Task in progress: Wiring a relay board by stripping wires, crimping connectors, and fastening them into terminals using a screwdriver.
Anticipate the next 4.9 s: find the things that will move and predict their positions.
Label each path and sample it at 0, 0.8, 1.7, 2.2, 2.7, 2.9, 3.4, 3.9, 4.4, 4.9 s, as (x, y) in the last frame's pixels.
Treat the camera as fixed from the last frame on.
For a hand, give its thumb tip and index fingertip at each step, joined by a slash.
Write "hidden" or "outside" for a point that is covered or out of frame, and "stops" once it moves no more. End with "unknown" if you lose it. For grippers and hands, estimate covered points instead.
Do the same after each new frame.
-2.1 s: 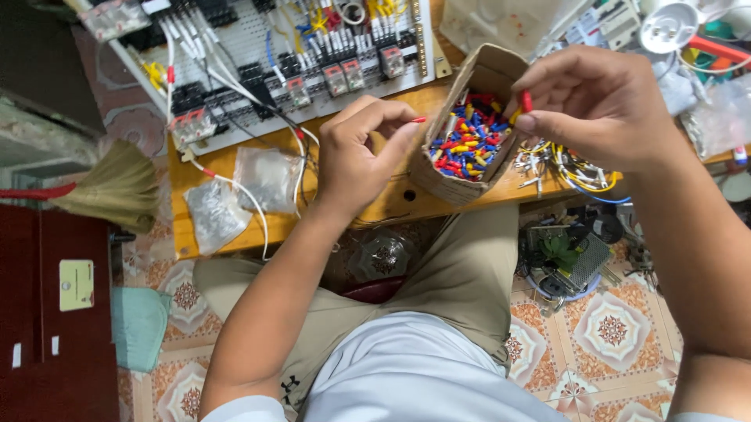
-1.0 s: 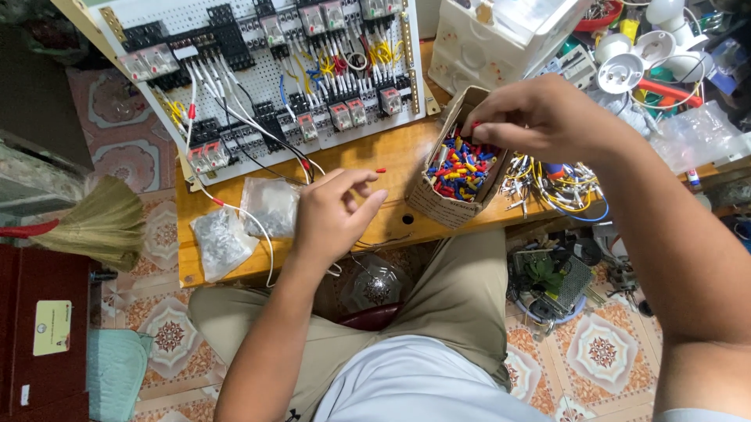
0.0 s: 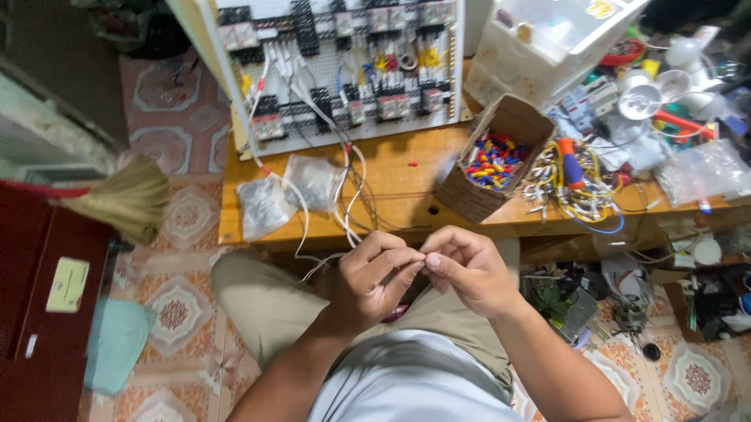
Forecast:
red insulating sleeve: (463, 225) (462, 280) (448, 298) (457, 294) (471, 251) (457, 239) (451, 243) hidden hidden hidden
black wire with red sleeves: (349, 150) (349, 150) (353, 171) (373, 194) (347, 202) (344, 196) (343, 194) (341, 199) (340, 197) (321, 194)
left hand: (420, 259)/(423, 255) (347, 201)/(339, 186) (390, 231)/(392, 218) (419, 245)/(421, 251) (406, 256)/(408, 257) (402, 256)/(404, 257) (398, 256)/(401, 258) (397, 261)/(398, 263) (397, 286)/(397, 274) (324, 206)/(328, 202)
right hand: (431, 260)/(424, 250) (471, 271)/(465, 279) (454, 294)/(453, 295) (464, 291)/(461, 292) (476, 255)/(476, 245) (463, 244)/(462, 231) (458, 244)/(454, 235) (426, 275)/(428, 266) (413, 271)/(406, 256) (400, 320)/(384, 313)

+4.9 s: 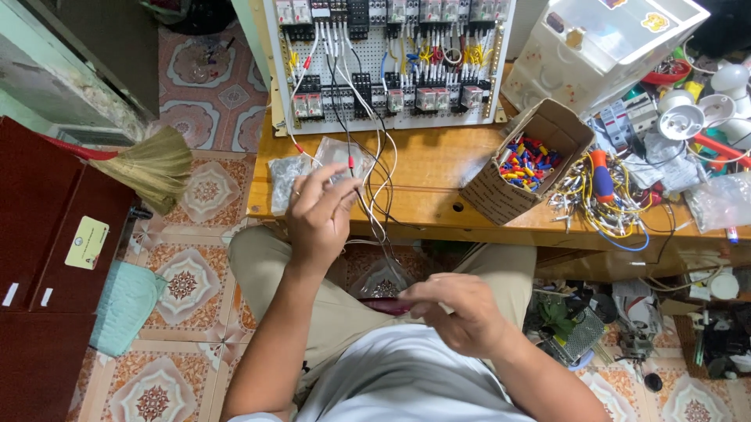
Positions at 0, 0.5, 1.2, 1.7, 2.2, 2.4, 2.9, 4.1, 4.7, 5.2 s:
black wire with red sleeves: (353, 176) (311, 184) (286, 179) (328, 183) (334, 186) (335, 189) (344, 190) (325, 187) (320, 194) (303, 190)
white wire with red sleeves: (311, 158) (311, 158) (316, 163) (307, 179) (321, 180) (304, 183) (301, 182) (285, 176) (284, 186) (276, 186)
left hand: (355, 188)/(361, 184) (329, 242)/(343, 236) (249, 257)/(290, 212) (354, 292)/(382, 252) (388, 264)/(398, 238) (388, 253)/(403, 233) (392, 229)/(379, 259) (264, 207)/(291, 222) (280, 239)/(306, 253) (277, 281)/(314, 287)
right hand: (422, 305)/(407, 296) (380, 251)/(373, 234) (323, 275)/(314, 258) (358, 300)/(353, 297) (389, 290)/(383, 284) (403, 273)/(399, 270) (388, 222)/(379, 204) (393, 221)/(390, 206) (392, 251)/(392, 240) (378, 267)/(381, 241)

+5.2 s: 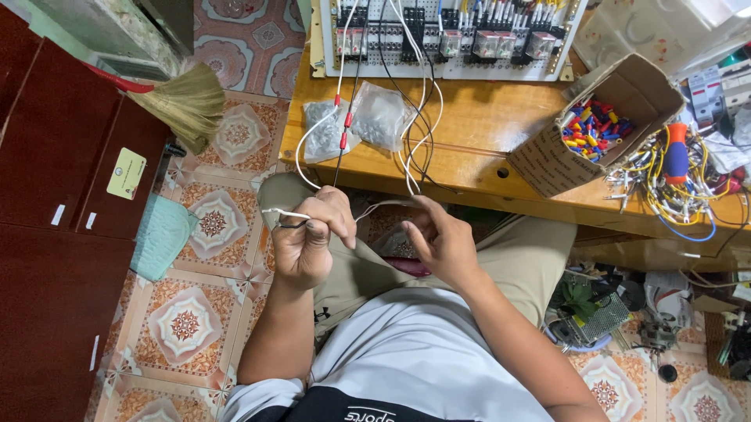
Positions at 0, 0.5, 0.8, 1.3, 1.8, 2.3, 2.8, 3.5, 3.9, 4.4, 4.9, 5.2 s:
black wire with red sleeves: (345, 131) (356, 134) (346, 130) (337, 128) (338, 130) (349, 132) (404, 135) (424, 131) (406, 106) (403, 112) (395, 113) (364, 125)
white wire with red sleeves: (317, 124) (326, 125) (319, 124) (312, 118) (310, 119) (315, 120) (351, 128) (376, 123) (368, 113) (361, 119) (356, 117) (352, 123)
white wire: (402, 141) (402, 141) (402, 141) (402, 141) (393, 157) (472, 160) (474, 185) (492, 205) (475, 139) (452, 136) (478, 137) (446, 160)
black wire: (426, 138) (426, 138) (426, 138) (426, 138) (418, 172) (461, 98) (472, 166) (447, 115) (436, 149) (427, 145) (434, 155) (427, 150)
left hand: (311, 225)/(346, 236) (321, 219)/(353, 231) (306, 217)/(339, 228) (297, 208)/(330, 221) (301, 202)/(331, 217) (314, 199)/(342, 215) (410, 218)/(420, 235) (427, 205)/(427, 231) (382, 136)/(397, 176) (405, 154)/(408, 191) (391, 160)/(399, 190) (377, 143)/(390, 180)
right hand: (409, 225)/(415, 199) (408, 219)/(414, 197) (426, 207)/(431, 190) (397, 109)/(421, 86) (404, 110)/(415, 102) (461, 124)/(455, 97) (496, 232)/(483, 221) (471, 202)/(460, 202) (449, 127)/(453, 124) (443, 136)/(444, 120) (492, 155)/(462, 143) (452, 213)/(442, 199)

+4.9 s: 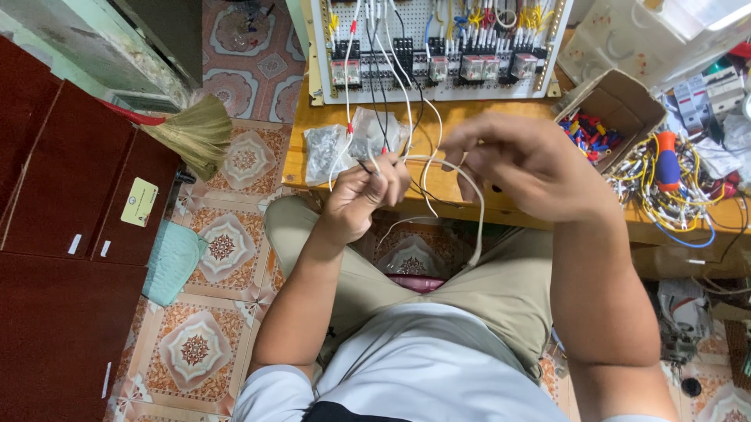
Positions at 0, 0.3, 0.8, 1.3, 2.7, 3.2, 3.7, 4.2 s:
black wire with red sleeves: (384, 138) (355, 151) (350, 152) (355, 148) (400, 135) (396, 147) (374, 145) (366, 142)
white wire: (444, 163) (413, 185) (411, 209) (434, 208) (434, 167) (424, 185) (398, 188) (394, 193)
black wire: (422, 176) (412, 173) (404, 155) (415, 155) (442, 156) (419, 130) (406, 154) (407, 153)
left hand: (382, 182)/(392, 210) (367, 167)/(383, 201) (369, 164)/(380, 199) (381, 157)/(399, 189) (401, 171)/(424, 197) (416, 203)/(424, 233) (287, 185)/(314, 212) (287, 200)/(320, 221)
right hand: (475, 174)/(445, 165) (439, 230)/(429, 218) (512, 199)/(486, 204) (549, 215)/(502, 234) (460, 164)/(467, 151) (428, 181)/(429, 181) (442, 151)/(443, 137) (432, 196)/(440, 192)

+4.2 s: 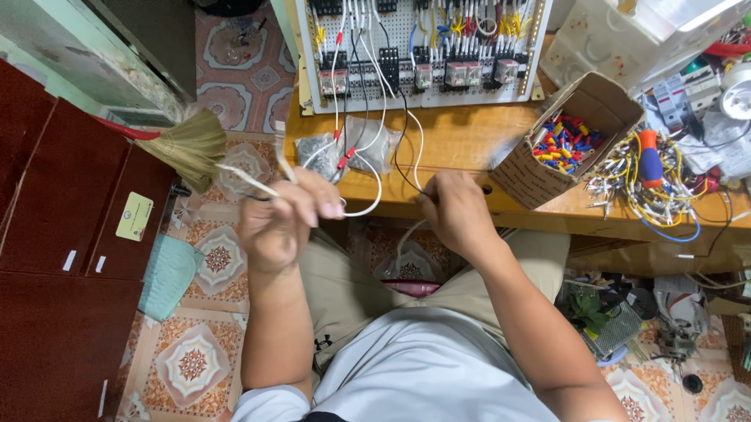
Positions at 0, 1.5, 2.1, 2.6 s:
black wire with red sleeves: (353, 148) (373, 120) (365, 121) (351, 117)
white wire with red sleeves: (325, 147) (343, 149) (341, 146) (339, 122)
white wire: (378, 193) (423, 189) (421, 190) (414, 185)
black wire: (397, 158) (443, 121) (431, 119) (416, 137)
long white wire: (418, 182) (490, 207) (512, 221) (475, 197)
left hand: (277, 206)/(311, 227) (398, 148)/(414, 167) (387, 148)/(406, 166) (358, 154)/(383, 161)
right hand: (423, 200)/(431, 196) (432, 266)/(422, 240) (631, 293)/(612, 264) (552, 192)/(529, 191)

